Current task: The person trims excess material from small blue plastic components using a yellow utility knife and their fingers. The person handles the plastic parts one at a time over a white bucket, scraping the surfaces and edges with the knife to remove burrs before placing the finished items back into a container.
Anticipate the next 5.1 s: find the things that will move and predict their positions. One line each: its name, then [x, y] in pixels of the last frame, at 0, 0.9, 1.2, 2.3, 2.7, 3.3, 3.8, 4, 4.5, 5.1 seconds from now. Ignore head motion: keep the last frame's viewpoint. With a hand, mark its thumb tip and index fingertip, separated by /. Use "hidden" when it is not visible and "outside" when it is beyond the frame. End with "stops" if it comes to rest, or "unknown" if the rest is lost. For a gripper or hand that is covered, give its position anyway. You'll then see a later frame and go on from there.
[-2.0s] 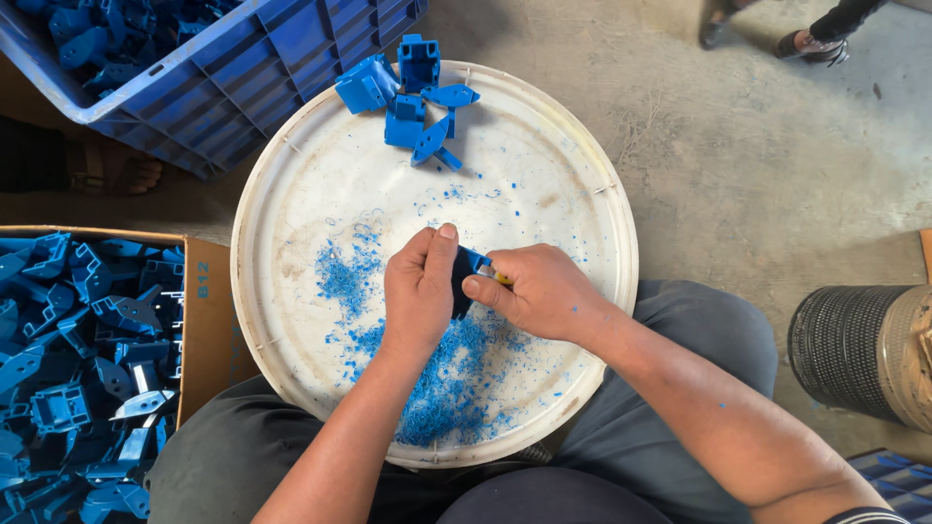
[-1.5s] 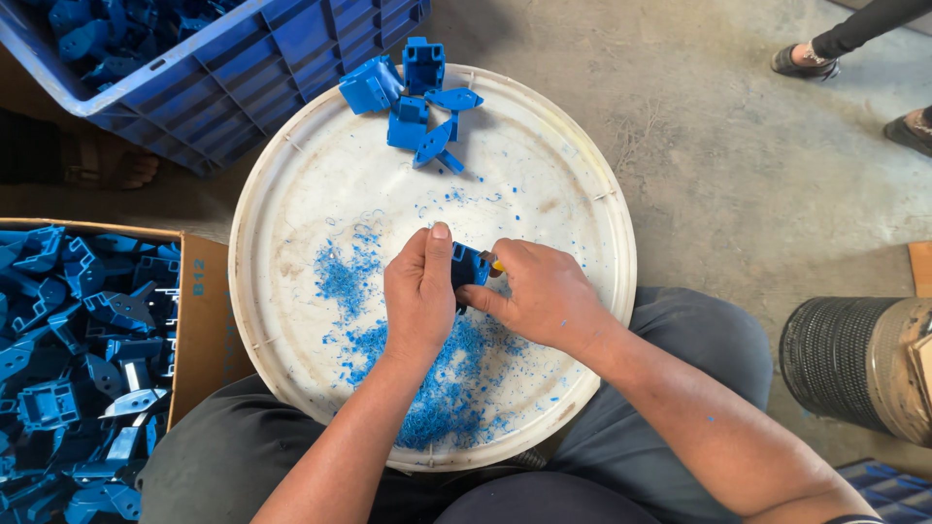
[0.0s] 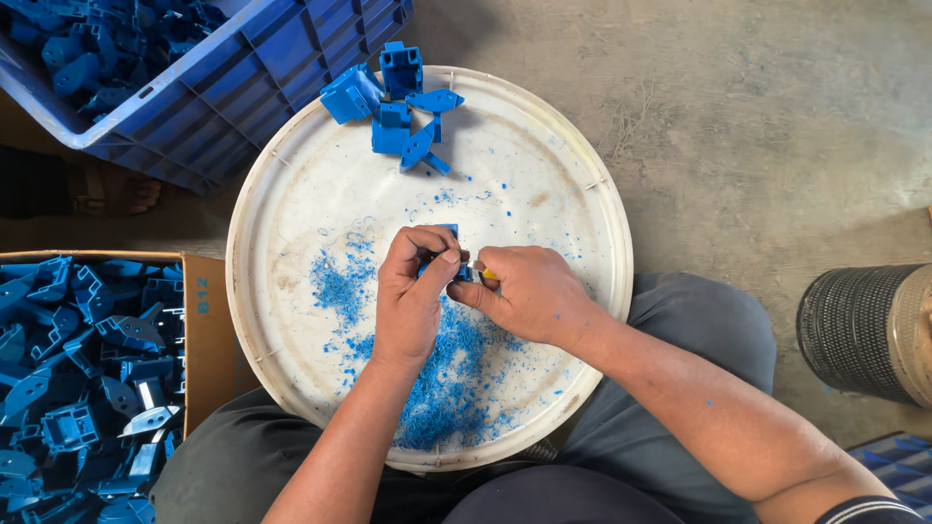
blue plastic component: [446, 255] [453, 282] [453, 284] [457, 285] [451, 282] [452, 283] [453, 279] [450, 279] [438, 272] [435, 261]
yellow utility knife: [489, 274] [482, 267] [481, 270] [480, 281] [476, 289] [476, 286] [476, 286] [476, 290] [475, 304] [482, 281]
left hand: [454, 257]/[444, 253] [442, 233]/[452, 263] [443, 235]/[451, 265] [446, 233]/[450, 267] [438, 231]/[447, 262] [438, 228]/[446, 259] [438, 225]/[447, 259] [434, 225]/[445, 256] [407, 223]/[421, 255] [397, 233]/[405, 236]
right hand: [451, 297]/[494, 289] [449, 341]/[480, 273] [446, 340]/[481, 272] [446, 335]/[485, 281] [445, 331]/[479, 289] [442, 335]/[482, 288] [442, 334]/[484, 289] [440, 333]/[482, 293] [437, 322]/[487, 315] [441, 297]/[487, 295]

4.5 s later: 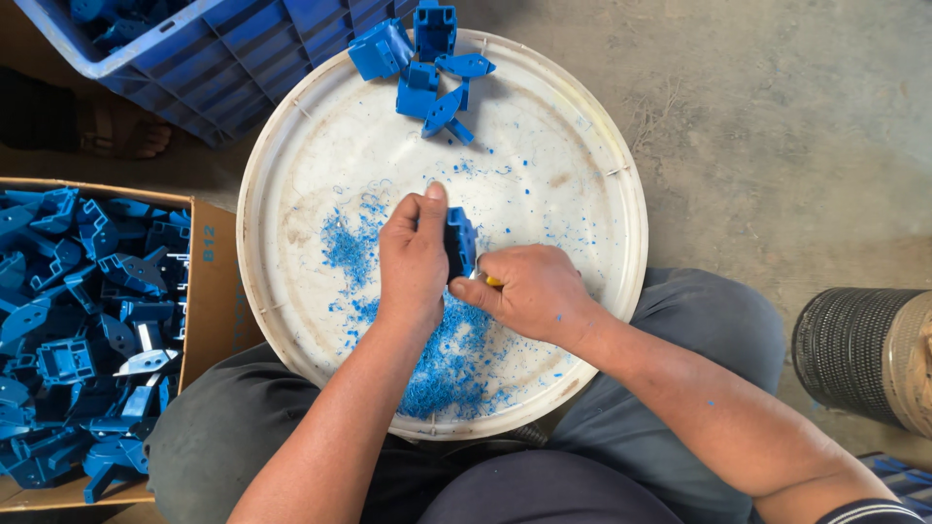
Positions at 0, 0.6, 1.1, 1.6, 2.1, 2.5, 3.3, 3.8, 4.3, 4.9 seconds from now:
blue plastic component: [459, 243] [458, 231] [455, 232] [478, 266] [471, 258] [463, 235] [465, 239] [465, 236] [470, 251] [473, 252]
yellow utility knife: [492, 279] [503, 257] [503, 264] [501, 234] [498, 240] [512, 242] [502, 242] [504, 243] [501, 257] [504, 256]
left hand: [431, 189]/[443, 224] [422, 198]/[429, 202] [410, 191]/[428, 192] [469, 207]/[476, 233] [454, 199]/[461, 225] [446, 188]/[446, 210] [460, 194]/[448, 223] [466, 193]/[449, 226] [481, 207]/[456, 237] [474, 201]/[470, 219]
right hand: [452, 294]/[503, 292] [461, 268]/[505, 272] [473, 267]/[504, 276] [502, 229]/[514, 232] [497, 260]/[512, 263] [474, 279]/[495, 238] [468, 277]/[498, 245] [468, 281]/[496, 247] [466, 303]/[500, 258] [468, 297]/[497, 261]

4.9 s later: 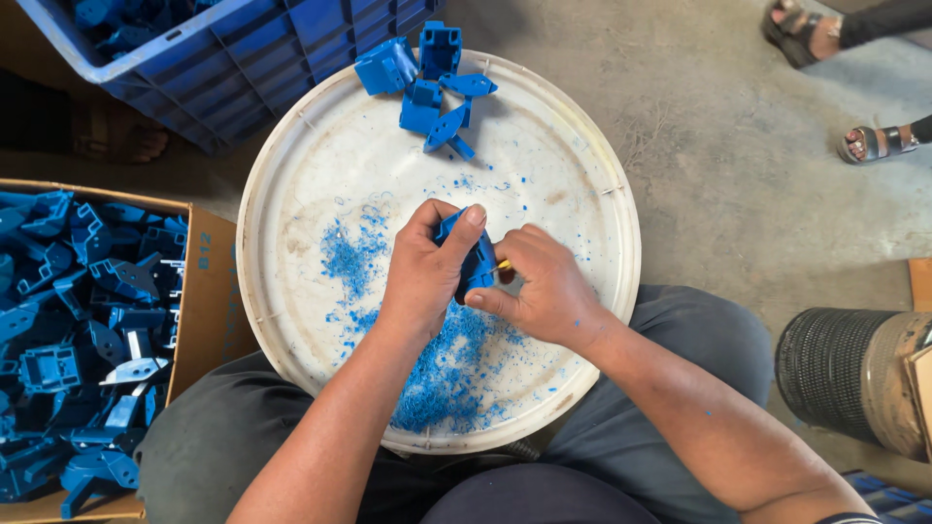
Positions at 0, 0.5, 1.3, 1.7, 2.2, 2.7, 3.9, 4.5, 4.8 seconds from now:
yellow utility knife: [504, 265] [513, 255] [502, 261] [505, 261] [499, 271] [492, 287] [498, 277] [499, 286] [498, 292]
left hand: [477, 210]/[471, 227] [471, 215]/[476, 215] [471, 226]/[474, 229] [473, 229]/[475, 232] [474, 232]/[474, 234] [467, 228]/[466, 227] stops
right hand: [467, 303]/[496, 269] [479, 275]/[495, 253] [459, 320]/[501, 269] [459, 321]/[504, 270] [455, 317]/[502, 281] [453, 308]/[503, 299] [455, 310]/[501, 289] [454, 310]/[505, 296] [454, 310]/[502, 300]

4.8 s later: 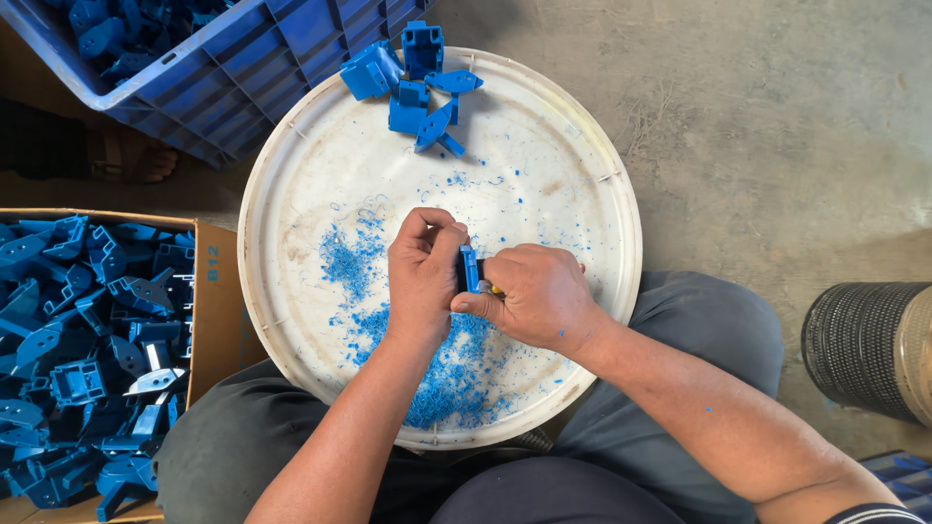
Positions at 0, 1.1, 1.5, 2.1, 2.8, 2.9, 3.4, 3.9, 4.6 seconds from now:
blue plastic component: [467, 268] [475, 264] [474, 264] [475, 264] [479, 263] [478, 264] [460, 246] [469, 235] [458, 227]
yellow utility knife: [495, 288] [508, 247] [508, 245] [504, 249] [499, 263] [498, 264] [506, 254] [504, 257] [498, 258]
left hand: [460, 227]/[456, 228] [454, 216]/[469, 247] [457, 217]/[470, 248] [459, 218]/[471, 251] [463, 216]/[472, 253] [463, 215]/[472, 253] [443, 213]/[455, 231] [461, 243]/[462, 246] [469, 225]/[467, 234]
right hand: [452, 310]/[501, 295] [466, 308]/[503, 252] [467, 304]/[506, 250] [462, 312]/[502, 253] [462, 305]/[508, 268] [463, 304]/[507, 271] [469, 281]/[505, 272] [465, 276]/[512, 275] [473, 263]/[506, 273]

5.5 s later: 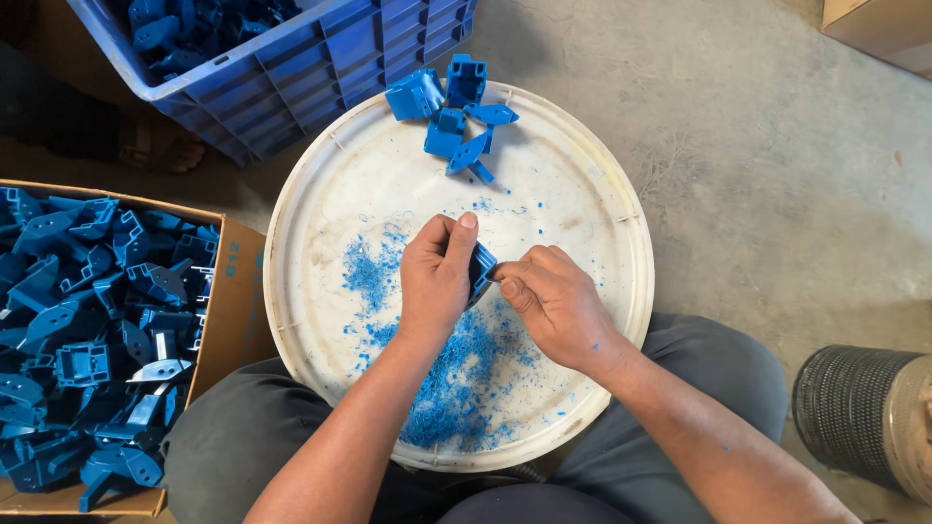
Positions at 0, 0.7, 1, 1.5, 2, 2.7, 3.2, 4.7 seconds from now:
blue plastic component: [479, 271] [482, 274] [482, 272] [458, 252] [435, 294] [450, 337] [472, 363] [477, 368]
yellow utility knife: [501, 275] [501, 283] [506, 278] [526, 208] [482, 374] [509, 351] [508, 356] [503, 373]
left hand: [470, 218]/[470, 253] [473, 220]/[473, 257] [475, 220]/[474, 255] [491, 254]/[473, 252] [429, 269]/[427, 274] [435, 296]/[441, 318] [461, 319]/[458, 343] [469, 324]/[470, 347]
right hand: [500, 285]/[497, 275] [496, 291]/[496, 278] [491, 285]/[491, 261] [519, 218]/[515, 197] [351, 349]/[297, 300] [508, 362]/[496, 343] [478, 422]/[496, 354] [471, 413]/[507, 375]

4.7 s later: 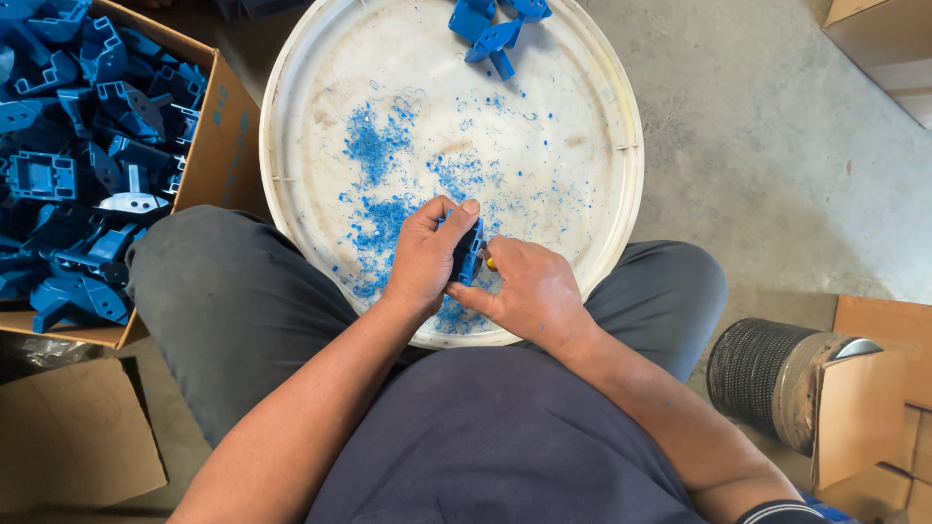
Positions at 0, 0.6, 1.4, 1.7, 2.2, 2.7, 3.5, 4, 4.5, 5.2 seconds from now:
blue plastic component: [467, 252] [466, 247] [464, 246] [464, 238] [466, 231] [462, 234] [463, 244] [464, 245] [464, 243] [473, 248]
left hand: [469, 204]/[465, 230] [467, 200]/[462, 226] [464, 196]/[459, 223] [448, 190]/[448, 213] [433, 194]/[442, 208] [429, 191]/[443, 208] [438, 192]/[447, 218] [458, 198]/[450, 215] [461, 197]/[451, 220] [476, 206]/[462, 221]
right hand: [453, 294]/[495, 265] [453, 288]/[490, 262] [452, 286]/[494, 272] [458, 276]/[501, 277] [467, 258]/[500, 273] [496, 247]/[503, 257] [481, 274]/[492, 273] [462, 279]/[488, 250] [462, 277]/[489, 255] [465, 284]/[490, 289]

